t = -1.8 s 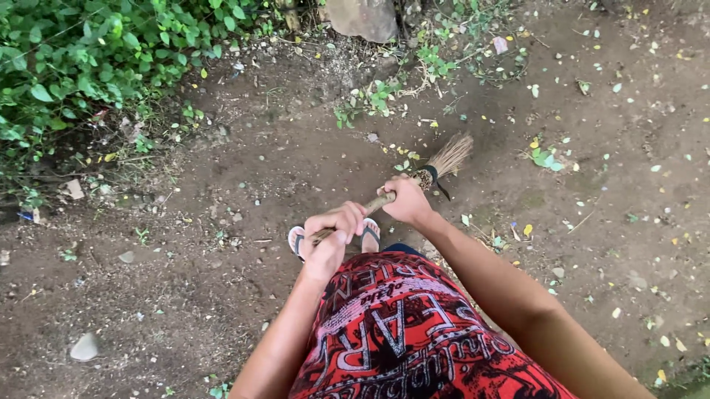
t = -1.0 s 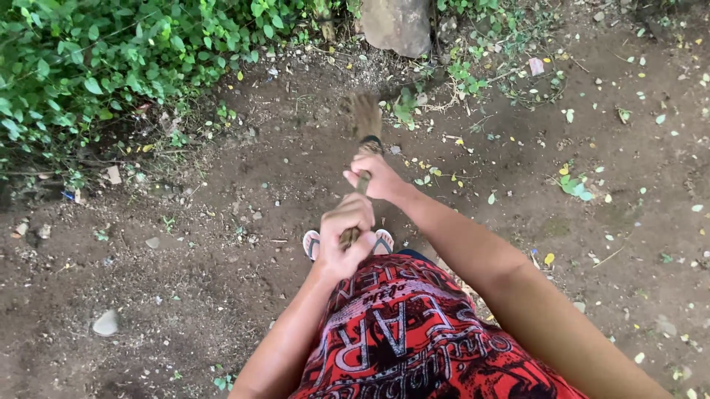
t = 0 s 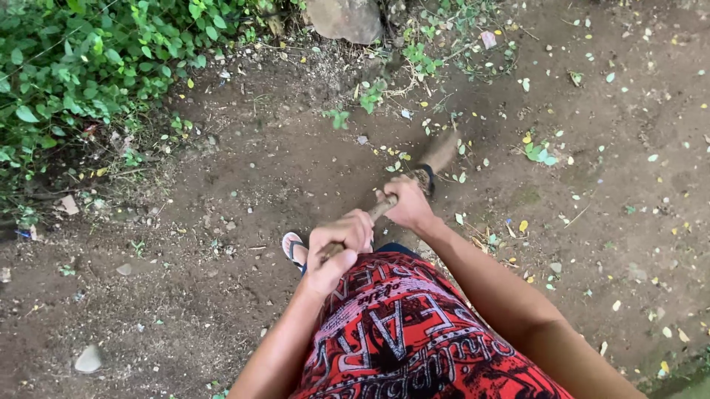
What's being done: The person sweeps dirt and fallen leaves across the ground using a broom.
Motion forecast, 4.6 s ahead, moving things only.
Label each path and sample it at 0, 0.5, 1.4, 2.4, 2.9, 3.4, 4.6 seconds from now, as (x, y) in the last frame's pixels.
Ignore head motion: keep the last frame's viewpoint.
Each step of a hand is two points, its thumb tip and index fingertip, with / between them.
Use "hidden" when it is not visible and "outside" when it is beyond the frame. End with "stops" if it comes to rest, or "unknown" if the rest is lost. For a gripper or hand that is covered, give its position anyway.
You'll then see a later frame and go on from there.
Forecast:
stick broom with wooden handle: (418, 180) (377, 149) (322, 119) (220, 23) (284, 65) (357, 131) (267, 65)
left hand: (353, 258)/(346, 258) (379, 236)/(364, 234) (282, 242)/(274, 243) (201, 82)/(191, 86) (240, 126)/(234, 129) (312, 211)/(304, 209) (300, 169)/(262, 176)
right hand: (378, 195)/(393, 202) (353, 175)/(373, 173) (295, 160)/(322, 161) (228, 74)/(243, 74) (277, 106)/(292, 108) (331, 154)/(347, 158) (255, 124)/(277, 118)

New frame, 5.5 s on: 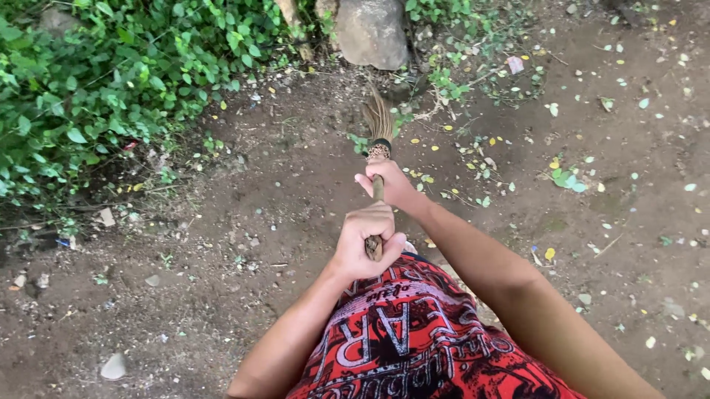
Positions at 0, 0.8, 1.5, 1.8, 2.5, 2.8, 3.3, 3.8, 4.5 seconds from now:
stick broom with wooden handle: (379, 152) (431, 183) (452, 185) (472, 206) (472, 219) (451, 195) (492, 221) (444, 283) (409, 337)
left hand: (401, 237)/(376, 241) (497, 313)/(472, 329) (506, 269)/(485, 271) (511, 284)/(485, 285) (548, 353)/(516, 361) (532, 291)/(506, 295) (508, 305)/(479, 309) outside outside
right hand: (357, 180)/(378, 179) (394, 210)/(414, 211) (426, 205)/(443, 204) (436, 217)/(454, 219) (431, 238)/(451, 240) (424, 216)/(442, 214) (449, 225)/(465, 231) (407, 292)/(431, 292) (396, 345)/(406, 332)

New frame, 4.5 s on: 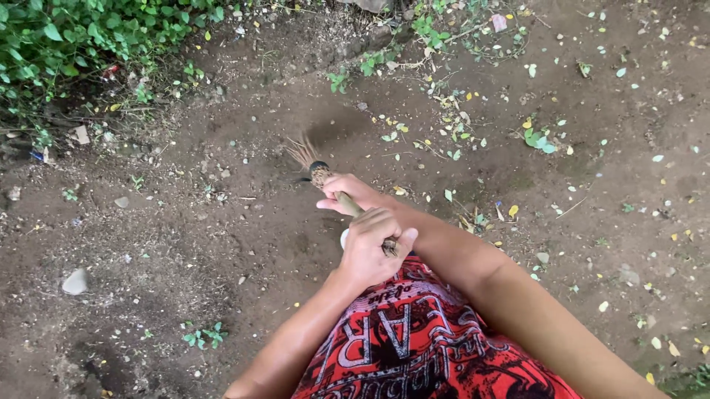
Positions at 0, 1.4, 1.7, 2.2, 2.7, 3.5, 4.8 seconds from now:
stick broom with wooden handle: (322, 176) (537, 163) (458, 164) (487, 168) (582, 170) (406, 257) (431, 328)
left hand: (413, 232)/(389, 241) (629, 289)/(586, 299) (584, 249)/(561, 261) (562, 241)/(543, 242) (568, 255)/(551, 263) (527, 341)/(512, 352) outside
right hand: (319, 208)/(330, 194) (471, 198)/(496, 196) (422, 198)/(445, 190) (459, 196)/(471, 191) (513, 191)/(533, 196) (387, 272)/(401, 267) (397, 331)/(419, 325)

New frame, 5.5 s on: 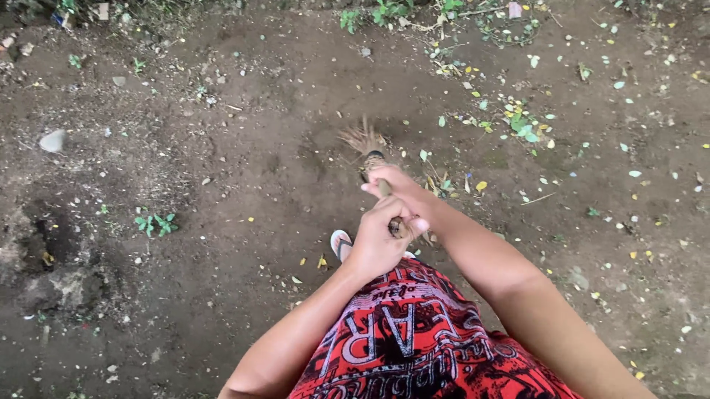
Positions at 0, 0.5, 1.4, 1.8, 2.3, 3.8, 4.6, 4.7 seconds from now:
stick broom with wooden handle: (375, 164) (503, 184) (381, 136) (343, 83) (439, 89) (376, 51) (334, 74) (353, 75)
left hand: (424, 223)/(405, 223) (467, 222)/(454, 232) (417, 223)/(404, 236) (411, 141)/(398, 147) (496, 151)/(481, 152) (396, 106)/(389, 119) (391, 107)/(379, 112) (404, 108)/(390, 114)
right hand: (366, 191)/(373, 181) (456, 191)/(470, 195) (349, 173)/(367, 168) (333, 125)/(343, 120) (422, 127)/(430, 125) (339, 104)/(355, 100) (332, 109)/(338, 101) (347, 108)/(355, 102)

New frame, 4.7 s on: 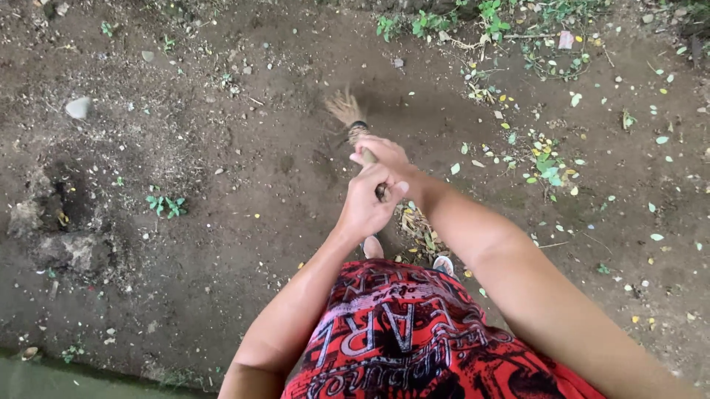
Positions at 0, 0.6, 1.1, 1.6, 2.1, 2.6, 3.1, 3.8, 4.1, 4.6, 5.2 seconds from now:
stick broom with wooden handle: (359, 134) (501, 175) (565, 213) (519, 245) (401, 303) (400, 341) (487, 343) (567, 393) outside outside outside
pile of dry fallen leaves: (418, 228) (418, 228) (418, 228) (418, 228) (418, 228) (418, 228) (450, 256) (459, 285) (459, 285) (459, 285) (454, 291)
left hand: (402, 187)/(387, 191) (526, 244)/(507, 241) (569, 275)/(552, 276) (559, 342)/(539, 340) outside/(464, 398) outside outside outside outside outside outside
right hand: (352, 158)/(361, 152) (473, 189)/(482, 185) (515, 213)/(523, 208) (477, 237)/(489, 236) (399, 297)/(403, 279) (384, 334)/(389, 328) (454, 329)/(468, 333) (510, 368)/(527, 378) (463, 377)/(479, 384) (380, 384)/(395, 384) (433, 385)/(447, 390)

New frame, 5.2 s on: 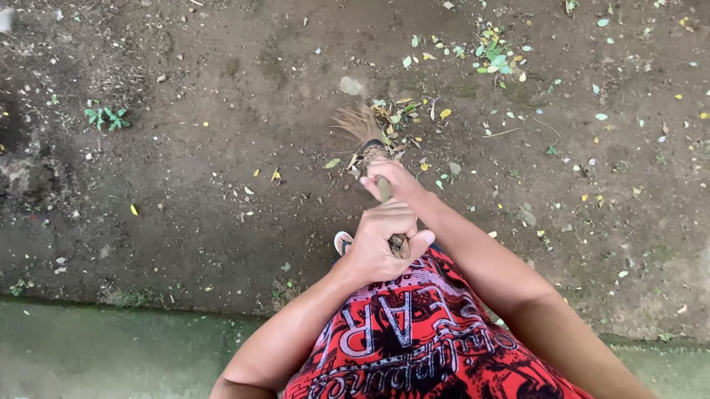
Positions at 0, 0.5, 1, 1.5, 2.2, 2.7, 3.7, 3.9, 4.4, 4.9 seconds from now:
stick broom with wooden handle: (375, 153) (423, 166) (344, 163) (261, 192) (378, 214) (410, 242) (108, 292) (67, 310) (114, 313) (213, 299)
pile of dry fallen leaves: (394, 127) (426, 139) (433, 145) (433, 145) (433, 145) (448, 166) (384, 179) stops
left hand: (429, 235)/(400, 242) (412, 254)/(381, 259) (368, 301)/(336, 308) (342, 276)/(320, 289) (428, 326)/(403, 326) (440, 374)/(406, 375) outside outside (143, 376)/(129, 393) (231, 391)/outside
right hand: (365, 180)/(377, 181) (395, 185)/(410, 191) (332, 195)/(347, 197) (273, 217)/(288, 215) (367, 228)/(379, 233) (383, 247)/(398, 250) (150, 296)/(167, 293) (120, 311)/(136, 305) (155, 310)/(164, 308) (233, 298)/(246, 299)

